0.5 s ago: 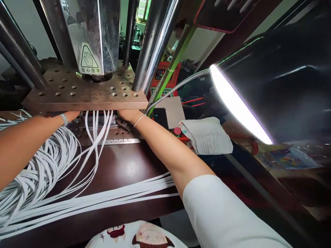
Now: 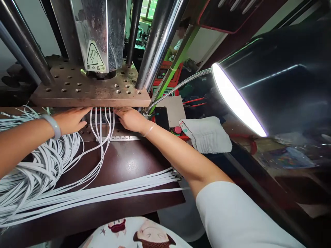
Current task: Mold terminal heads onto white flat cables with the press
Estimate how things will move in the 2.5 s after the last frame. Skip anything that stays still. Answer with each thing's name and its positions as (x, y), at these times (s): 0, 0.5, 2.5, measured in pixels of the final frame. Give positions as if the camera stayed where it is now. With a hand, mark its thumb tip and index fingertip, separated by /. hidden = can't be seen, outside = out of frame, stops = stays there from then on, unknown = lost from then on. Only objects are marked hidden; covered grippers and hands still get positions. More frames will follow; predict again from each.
left hand: (85, 123)/(91, 110) (52, 208)/(52, 197) (77, 181)/(82, 174)
right hand: (121, 120)/(113, 114) (157, 204)/(150, 202) (135, 139)/(134, 136)

